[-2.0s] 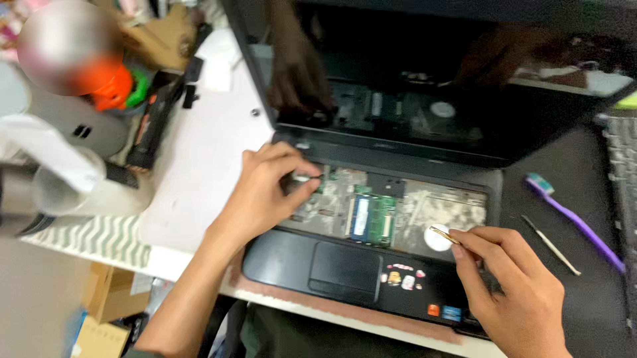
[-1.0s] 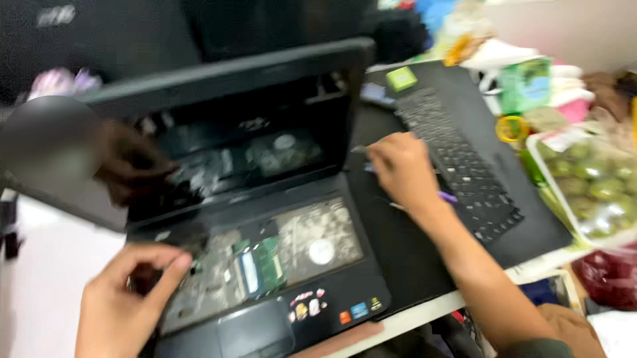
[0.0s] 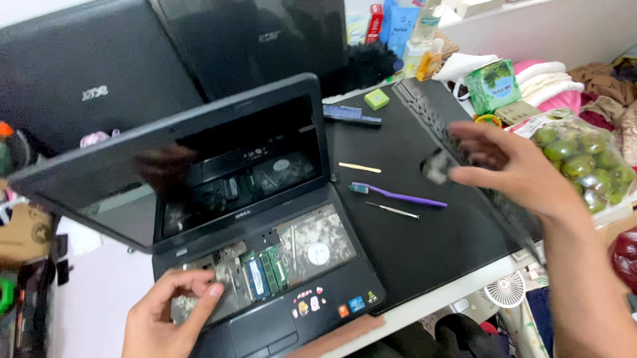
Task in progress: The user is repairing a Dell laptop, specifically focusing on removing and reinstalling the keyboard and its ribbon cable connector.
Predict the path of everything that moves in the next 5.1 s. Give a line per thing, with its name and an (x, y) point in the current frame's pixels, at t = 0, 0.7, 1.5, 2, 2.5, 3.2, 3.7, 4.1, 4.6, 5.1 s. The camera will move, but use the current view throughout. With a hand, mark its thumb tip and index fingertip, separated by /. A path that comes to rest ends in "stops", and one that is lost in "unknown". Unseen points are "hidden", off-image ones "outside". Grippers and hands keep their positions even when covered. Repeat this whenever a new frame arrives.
black laptop keyboard with ribbon cable: (466, 169) (290, 254) (245, 255) (252, 233) (256, 234) (258, 234) (258, 234) (260, 235) stops
left hand: (217, 288)/(213, 276) (216, 329)/(222, 340) (248, 296)/(256, 281) (252, 290)/(252, 259) (253, 292)/(255, 263) (264, 282)/(268, 281) (268, 281)/(272, 281) (270, 279)/(274, 278) stops
right hand: (456, 173)/(451, 129) (268, 282)/(239, 258) (215, 271)/(212, 263) (299, 227)/(280, 193) (288, 285)/(284, 279) (307, 286)/(303, 278) (311, 274)/(302, 274) (311, 280)/(304, 274) (311, 279)/(305, 274) (303, 280)/(299, 274)

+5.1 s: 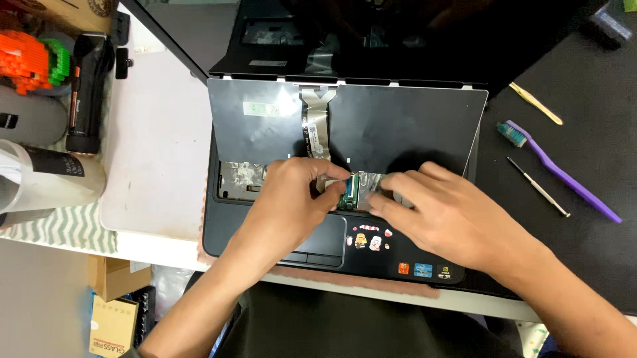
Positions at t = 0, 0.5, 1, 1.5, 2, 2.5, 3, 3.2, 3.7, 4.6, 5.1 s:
black laptop keyboard with ribbon cable: (344, 127) (344, 127) (346, 131) (347, 130) (344, 129) (344, 131) (341, 128) (342, 130) (343, 129) (331, 123) (339, 125)
gold metal tweezers: (536, 103) (536, 103) (536, 103) (536, 103) (536, 103) (536, 103) (536, 103) (536, 103) (536, 103) (536, 103) (569, 86)
left hand: (341, 184)/(349, 181) (342, 185)/(349, 181) (341, 187)/(349, 184) (338, 188)/(346, 181) (336, 192)/(348, 182) (336, 188)/(348, 180) (338, 187)/(347, 183) (337, 188)/(348, 185) (337, 185)/(346, 181) (342, 185)/(345, 164) (335, 186)/(336, 161)
right hand: (378, 207)/(377, 198) (418, 173)/(423, 107) (408, 191)/(435, 94) (404, 194)/(431, 84) (402, 180)/(457, 108) (404, 178)/(451, 101) (405, 174)/(446, 99) (404, 177)/(445, 98) (407, 178)/(443, 99) (575, 144)/(573, 137) (575, 100)/(583, 94)

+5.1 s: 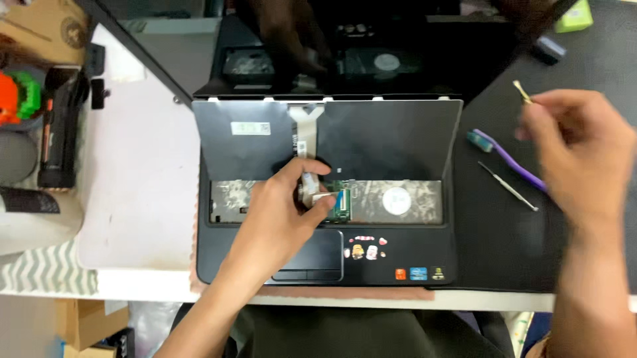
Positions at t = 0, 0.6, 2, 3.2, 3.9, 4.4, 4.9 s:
black laptop keyboard with ribbon cable: (330, 141) (329, 150) (326, 153) (327, 152) (328, 152) (333, 152) (328, 155)
gold metal tweezers: (526, 96) (371, 172) (337, 168) (338, 168) (336, 170) (337, 189) (342, 190)
left hand: (332, 199)/(330, 175) (322, 203)/(324, 174) (321, 209)/(327, 175) (322, 209)/(327, 172) (319, 204)/(321, 182) (332, 199)/(334, 188) (268, 182)/(288, 104)
right hand: (530, 108)/(536, 103) (365, 195)/(353, 182) (334, 178)/(336, 173) (340, 177)/(330, 163) (335, 179)/(338, 177) (348, 175)/(346, 178) (351, 176)/(353, 185)

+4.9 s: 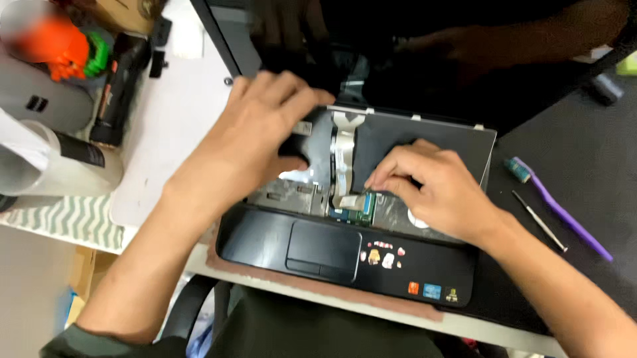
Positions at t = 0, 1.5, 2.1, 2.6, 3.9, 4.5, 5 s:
black laptop keyboard with ribbon cable: (358, 154) (360, 156) (365, 141) (367, 139) stops
left hand: (296, 170)/(330, 98) (298, 189)/(314, 107) (304, 168)/(318, 100) (298, 162)/(318, 101) (350, 200)/(333, 193) (349, 199)/(341, 188) (355, 197)/(331, 188)

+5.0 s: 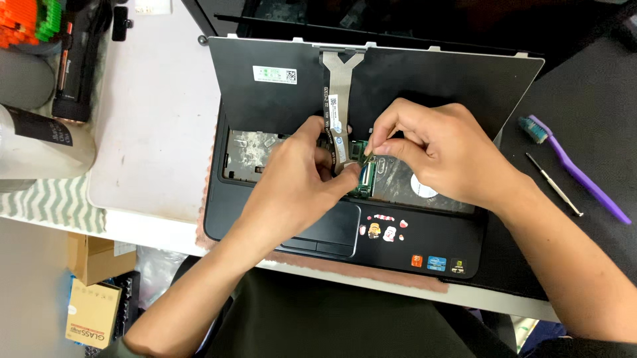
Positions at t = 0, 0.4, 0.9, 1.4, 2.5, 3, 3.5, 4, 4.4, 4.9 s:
black laptop keyboard with ribbon cable: (370, 95) (370, 95) (370, 94) (370, 94) (369, 96) (368, 97) (363, 110) (361, 111) (362, 113) (366, 124)
gold metal tweezers: (370, 153) (375, 146) (379, 141) (381, 134) (376, 130) (374, 130) (380, 146) (477, 176) (497, 128) (532, 132)
left hand: (356, 169)/(330, 159) (356, 171)/(321, 159) (359, 172)/(344, 172) (354, 166)/(321, 186) (349, 170)/(320, 170) (351, 166)/(338, 150) (348, 173)/(327, 171) (349, 166)/(326, 160) (357, 168)/(363, 143) (343, 179)/(293, 179)
right hand: (377, 144)/(379, 147) (373, 144)/(376, 145) (376, 145)/(379, 145) (377, 142)/(381, 140) (371, 138)/(360, 125) (370, 136)/(359, 124) (384, 140)/(377, 110) (467, 173)/(456, 177) (506, 120)/(493, 133) (539, 129)/(541, 132)

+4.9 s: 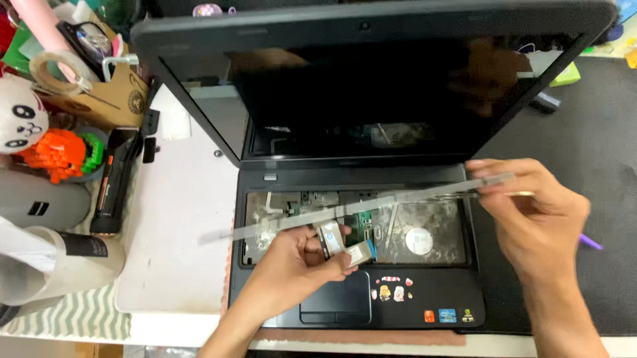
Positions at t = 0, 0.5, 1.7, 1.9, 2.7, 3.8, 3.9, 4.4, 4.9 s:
black laptop keyboard with ribbon cable: (358, 207) (335, 230) (301, 269) (304, 269) (298, 267) (298, 277) (301, 280) (300, 290) (303, 288)
gold metal tweezers: (483, 195) (530, 262) (428, 256) (417, 249) (374, 222) (351, 215) (354, 217) (378, 191) (399, 194)
left hand: (348, 254)/(308, 261) (336, 277)/(339, 274) (287, 240)/(326, 242) (266, 262)/(313, 263) (256, 256)/(280, 234) (293, 250)/(294, 231) (333, 254)/(328, 218) (342, 240)/(347, 242) (351, 243)/(341, 235)
right hand: (486, 192)/(489, 195) (552, 265)/(544, 269) (389, 279)/(400, 264) (378, 264)/(366, 226) (354, 267)/(357, 260) (339, 243)/(350, 248) (342, 246)/(357, 247) (372, 206)/(372, 218) (390, 211)/(384, 209)

